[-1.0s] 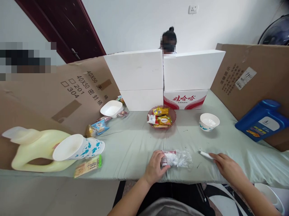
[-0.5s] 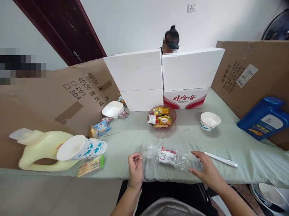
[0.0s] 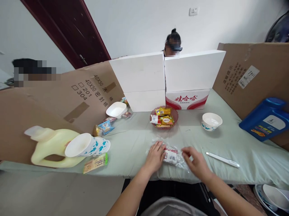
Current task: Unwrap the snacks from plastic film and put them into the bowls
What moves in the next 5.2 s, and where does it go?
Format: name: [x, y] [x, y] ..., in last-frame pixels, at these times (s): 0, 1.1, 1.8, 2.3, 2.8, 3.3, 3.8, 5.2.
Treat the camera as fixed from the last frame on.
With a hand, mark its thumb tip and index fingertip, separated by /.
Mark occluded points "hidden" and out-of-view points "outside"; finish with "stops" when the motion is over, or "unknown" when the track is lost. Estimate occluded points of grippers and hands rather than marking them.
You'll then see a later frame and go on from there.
clear plastic film: [172, 156] [171, 159] [169, 166] [167, 162] [168, 162] [171, 159] [170, 157] [170, 153]
white and red snack packet: [170, 155] [172, 157] [166, 115] stops
left hand: [164, 153]/[166, 146] [169, 162]/[175, 151] [170, 142]/[173, 138] [148, 163]/[150, 153] [147, 172]/[148, 175] [152, 150]/[153, 150] [155, 150]/[157, 146] [152, 148]/[153, 148]
right hand: [184, 154]/[181, 152] [179, 156]/[175, 148] [178, 158]/[175, 148] [187, 168]/[184, 151] [189, 175]/[186, 177] [190, 153]/[189, 148] [184, 154]/[182, 148] [189, 149]/[188, 149]

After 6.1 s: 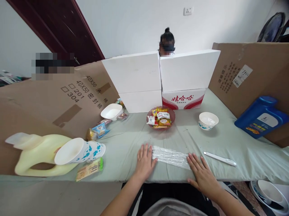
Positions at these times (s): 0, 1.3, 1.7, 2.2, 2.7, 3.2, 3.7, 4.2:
clear plastic film: [170, 157] [175, 158] [175, 158] [178, 158] [177, 159] [177, 158] [178, 156] [173, 153]
left hand: [156, 158]/[153, 148] [172, 152]/[171, 143] [169, 151]/[172, 146] [177, 159]/[180, 151] [181, 185]/[179, 170] [174, 162]/[176, 164] [173, 150]/[174, 149] [170, 150]/[170, 150]
right hand: [189, 176]/[186, 158] [182, 169]/[180, 154] [182, 168]/[178, 162] [182, 175]/[176, 168] [184, 181]/[175, 172] [182, 169]/[178, 163] [180, 154]/[180, 147] [175, 162]/[172, 152]

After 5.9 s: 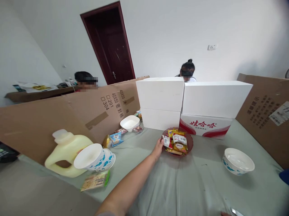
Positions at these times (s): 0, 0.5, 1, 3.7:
red translucent bowl of snacks: [177, 143] [189, 145] [205, 149] hidden
white bowl with blue pattern: [238, 161] [238, 161] [251, 144] hidden
white square bowl: [130, 123] [130, 123] [130, 123] [165, 136]
left hand: [163, 139]/[164, 138] [168, 141]/[167, 139] [195, 146]/[192, 145] [161, 150]/[163, 146]

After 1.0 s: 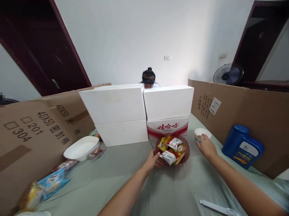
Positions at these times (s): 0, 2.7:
white square bowl: [82, 148] [132, 151]
left hand: [163, 152]/[162, 151] [127, 172]/[130, 166]
right hand: [197, 143]/[196, 139] [150, 185]/[146, 173]

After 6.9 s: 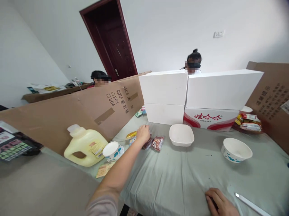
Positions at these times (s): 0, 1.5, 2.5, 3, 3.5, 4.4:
reddish-brown snack packet: [157, 143] [185, 174] [186, 177] [186, 179] [189, 180] [184, 134]
clear plastic film: [157, 143] [184, 172] [185, 172] [185, 176] [197, 191] [184, 189]
left hand: [150, 135]/[151, 129] [176, 183]/[183, 180] [171, 186]/[172, 185] [169, 170]/[173, 165] [190, 197]/[193, 189] [184, 142]/[184, 130]

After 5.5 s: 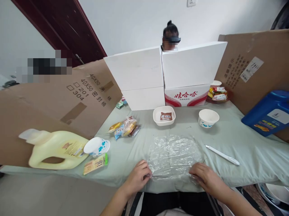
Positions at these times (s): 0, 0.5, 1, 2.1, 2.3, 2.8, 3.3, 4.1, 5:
left hand: [149, 175]/[152, 178] [151, 151]/[150, 151] [150, 147]/[150, 145] [153, 158]/[151, 146] [152, 170]/[155, 164] [149, 156]/[152, 156] [151, 149]/[151, 146] [161, 162]/[161, 156] [171, 168]/[166, 150]
right hand: [194, 176]/[188, 175] [195, 150]/[194, 145] [195, 144]/[193, 143] [192, 164]/[192, 148] [197, 174]/[193, 168] [197, 165]/[196, 167] [193, 147]/[192, 146] [196, 179]/[193, 162] [170, 144]/[168, 144]

